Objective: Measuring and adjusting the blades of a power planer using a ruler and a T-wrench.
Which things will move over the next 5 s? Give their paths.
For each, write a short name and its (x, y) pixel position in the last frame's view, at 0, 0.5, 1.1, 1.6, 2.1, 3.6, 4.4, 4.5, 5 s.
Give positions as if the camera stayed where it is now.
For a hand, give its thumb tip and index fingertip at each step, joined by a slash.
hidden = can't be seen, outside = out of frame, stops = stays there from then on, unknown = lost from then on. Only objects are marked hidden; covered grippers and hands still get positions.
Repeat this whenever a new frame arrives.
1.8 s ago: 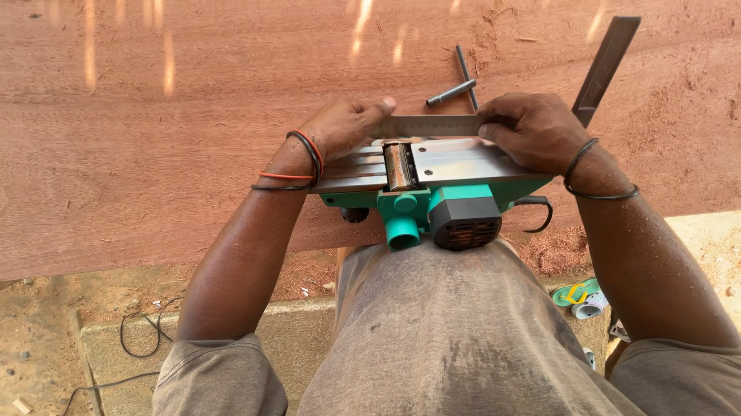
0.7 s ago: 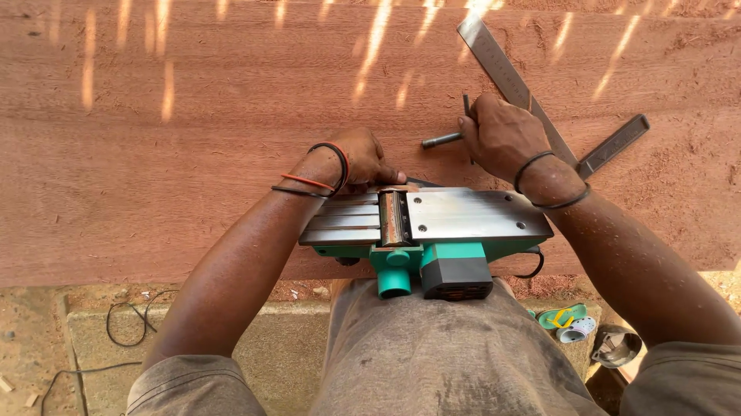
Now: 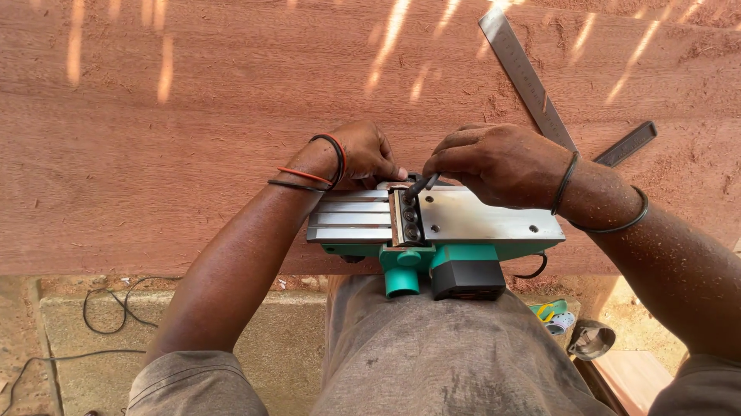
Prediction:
steel try square ruler: (540, 102) (540, 102) (540, 102) (540, 102) (540, 102) (540, 102) (560, 97) (595, 80) (497, 197)
metal T-handle socket wrench: (430, 179) (430, 180) (431, 181) (430, 181) (431, 175) (448, 139) (490, 124) stops
left hand: (406, 180)/(386, 178) (405, 180)/(387, 178) (404, 180)/(387, 177) (405, 179)/(387, 176) (404, 178)/(385, 175) (411, 171)/(391, 173) (414, 171)/(389, 171) (415, 171)/(391, 170) (400, 163)/(377, 165)
right hand: (448, 179)/(430, 172) (442, 182)/(431, 174) (444, 181)/(431, 178) (444, 183)/(430, 182) (443, 180)/(430, 170) (457, 138)/(450, 133) (548, 113)/(563, 99) (581, 99)/(596, 87) (517, 205)/(513, 188)

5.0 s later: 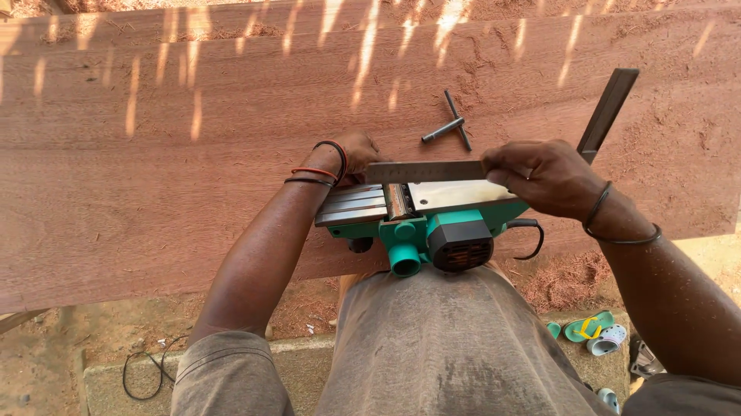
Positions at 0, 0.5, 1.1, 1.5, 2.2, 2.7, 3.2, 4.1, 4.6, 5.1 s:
steel try square ruler: (469, 170) (454, 177) (456, 176) (452, 172) (451, 174) (452, 175) (451, 174) (460, 169) (449, 172) (448, 172)
left hand: (392, 166)/(373, 172) (408, 163)/(384, 168) (399, 192)/(387, 149) (392, 219)/(392, 165) (393, 220)/(389, 169) (394, 220)/(390, 170) (393, 219)/(389, 170) (396, 159)/(387, 158) (400, 155)/(388, 158) (398, 153)/(387, 154)
right hand: (492, 177)/(487, 164) (477, 187)/(469, 171) (477, 183)/(466, 169) (473, 181)/(463, 167) (471, 183)/(462, 166) (471, 184)/(463, 170) (470, 184)/(462, 170) (481, 179)/(476, 166) (471, 180)/(463, 165) (468, 178)/(462, 166)

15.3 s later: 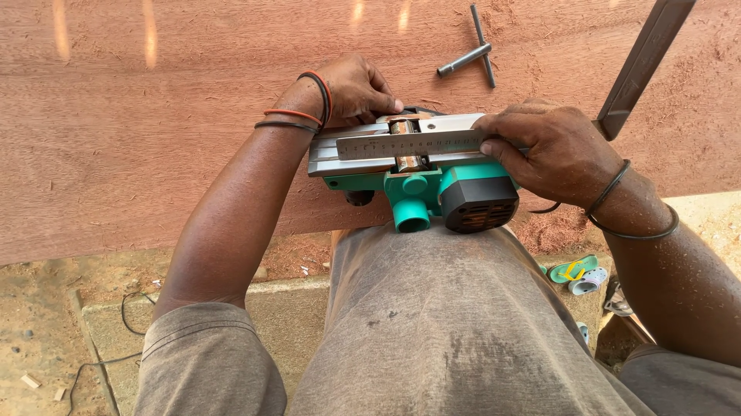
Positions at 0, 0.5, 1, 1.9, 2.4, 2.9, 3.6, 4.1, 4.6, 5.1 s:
left hand: (403, 110)/(391, 109) (401, 109)/(393, 109) (403, 111)/(393, 108) (418, 200)/(421, 114) (416, 201)/(419, 121) stops

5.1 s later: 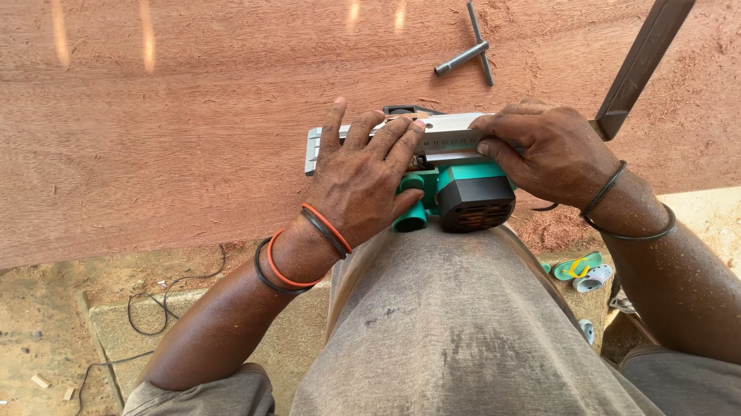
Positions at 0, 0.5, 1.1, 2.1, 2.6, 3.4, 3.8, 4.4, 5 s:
steel try square ruler: (457, 141) (457, 139) (458, 139) (458, 141) (468, 131) (458, 105) stops
left hand: (416, 200)/(415, 123) (417, 198)/(420, 115) (418, 197)/(420, 123) (417, 196)/(428, 126) (425, 200)/(433, 105) (421, 196)/(401, 86) (421, 196)/(396, 85) stops
right hand: (482, 149)/(476, 133) (482, 148)/(475, 132) (482, 146)/(477, 130) (484, 149)/(477, 134) (488, 141)/(485, 126) (477, 111)/(473, 102) stops

